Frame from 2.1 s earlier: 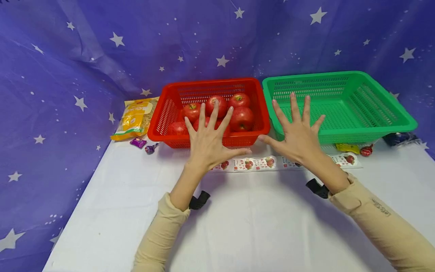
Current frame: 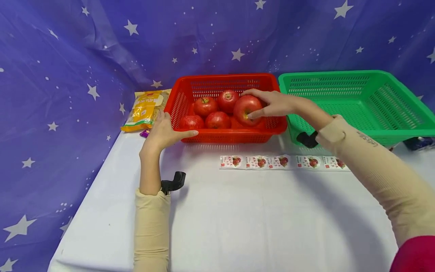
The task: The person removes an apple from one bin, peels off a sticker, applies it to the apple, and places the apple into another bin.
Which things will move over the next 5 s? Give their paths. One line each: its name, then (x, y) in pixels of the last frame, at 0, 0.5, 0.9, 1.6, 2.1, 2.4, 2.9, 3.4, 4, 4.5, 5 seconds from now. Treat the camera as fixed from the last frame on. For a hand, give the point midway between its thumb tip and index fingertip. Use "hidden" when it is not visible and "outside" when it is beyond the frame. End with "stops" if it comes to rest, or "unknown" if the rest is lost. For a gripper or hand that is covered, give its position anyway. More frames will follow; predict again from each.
red apple: (249, 110) (253, 179) (249, 189) (267, 197) (266, 197) (266, 197) (266, 197) (266, 197) (266, 197) (268, 187) (267, 176)
white sticker backing strip: (297, 162) (297, 162) (297, 162) (300, 163) (307, 161) (304, 158) (304, 151) (304, 151) (300, 160) stops
white printed fruit sticker: (232, 162) (232, 162) (232, 162) (232, 162) (240, 162) (245, 161) (247, 167) (252, 163) (279, 163) (289, 169) (276, 184)
white printed fruit sticker: (257, 162) (257, 162) (257, 162) (257, 162) (265, 161) hidden hidden hidden hidden (258, 146) (258, 146)
right hand: (244, 108) (251, 170) (250, 180) (266, 162) (271, 158) (258, 157) (259, 162) (254, 174) (285, 166) (292, 174) (278, 188)

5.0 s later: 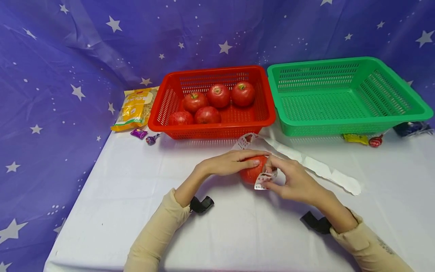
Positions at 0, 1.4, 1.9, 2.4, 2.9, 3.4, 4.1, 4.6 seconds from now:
red apple: (257, 169) (262, 176) (260, 174) (259, 174) (262, 177) (303, 126) (288, 95) (285, 91)
white printed fruit sticker: (266, 178) (265, 181) (264, 176) (263, 176) (268, 180) (323, 134) (289, 106) (285, 100)
left hand: (264, 160) (267, 181) (267, 181) (265, 179) (266, 176) (278, 97) (287, 107) (287, 107)
right hand: (267, 181) (265, 173) (261, 179) (262, 182) (260, 182) (296, 127) (292, 92) (287, 89)

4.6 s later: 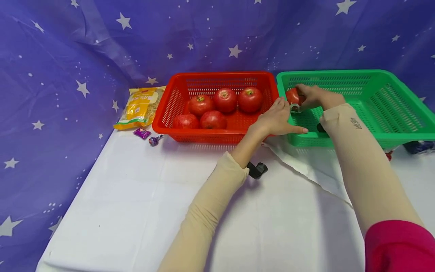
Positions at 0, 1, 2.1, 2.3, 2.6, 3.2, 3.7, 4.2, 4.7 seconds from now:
red apple: (213, 122) (213, 122) (232, 119) (248, 167) (251, 194) (251, 191) (256, 193) stops
white sticker backing strip: (290, 162) (290, 162) (290, 162) (290, 162) (290, 162) (290, 162) (292, 163) (305, 165) (303, 160)
white printed fruit sticker: (252, 147) (252, 147) (252, 147) (252, 147) (252, 147) (252, 147) (252, 157) (257, 162) (255, 161)
left hand: (297, 115) (169, 113) (169, 115) (169, 114) (170, 115) (251, 190) (250, 163) (244, 172) (248, 171)
right hand: (297, 96) (212, 92) (227, 117) (242, 163) (245, 189) (266, 165) (272, 157) (268, 158) (254, 170)

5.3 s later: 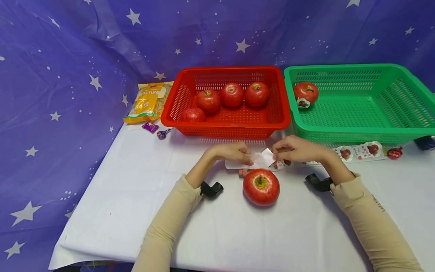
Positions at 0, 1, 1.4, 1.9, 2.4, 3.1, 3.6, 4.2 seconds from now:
white sticker backing strip: (304, 159) (301, 159) (299, 162) (293, 156) (289, 154) (286, 157) (289, 158) (296, 159)
white printed fruit sticker: (269, 157) (277, 144) (272, 142) (262, 142) (260, 141) (260, 143) (275, 143) (258, 150)
left hand: (249, 167) (244, 168) (250, 162) (262, 159) (256, 158) (252, 162) (255, 157) (256, 141)
right hand: (277, 160) (277, 141) (274, 139) (265, 145) (264, 142) (265, 137) (268, 138) (262, 150)

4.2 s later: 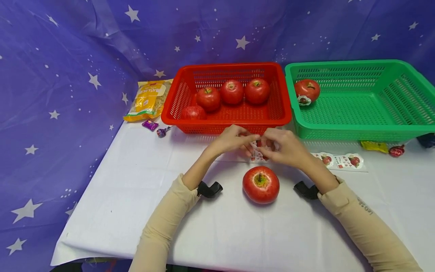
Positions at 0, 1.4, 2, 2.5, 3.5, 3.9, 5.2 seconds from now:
red apple: (261, 184) (265, 170) (265, 160) (266, 161) (268, 164) (269, 168) (309, 112)
white printed fruit sticker: (258, 148) (282, 160) (276, 159) (272, 168) (275, 166) (277, 170) (315, 116)
left hand: (256, 139) (273, 165) (268, 150) (270, 167) (272, 170) (272, 172) (304, 107)
right hand: (262, 148) (276, 163) (270, 161) (267, 157) (266, 164) (268, 173) (308, 112)

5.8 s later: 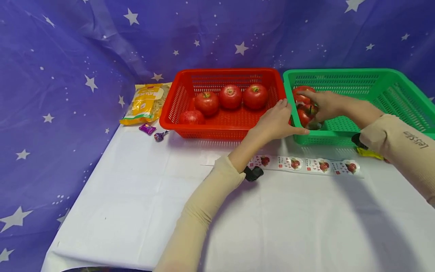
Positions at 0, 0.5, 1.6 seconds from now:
left hand: (297, 119) (184, 105) (177, 111)
right hand: (301, 107) (255, 73) (246, 98)

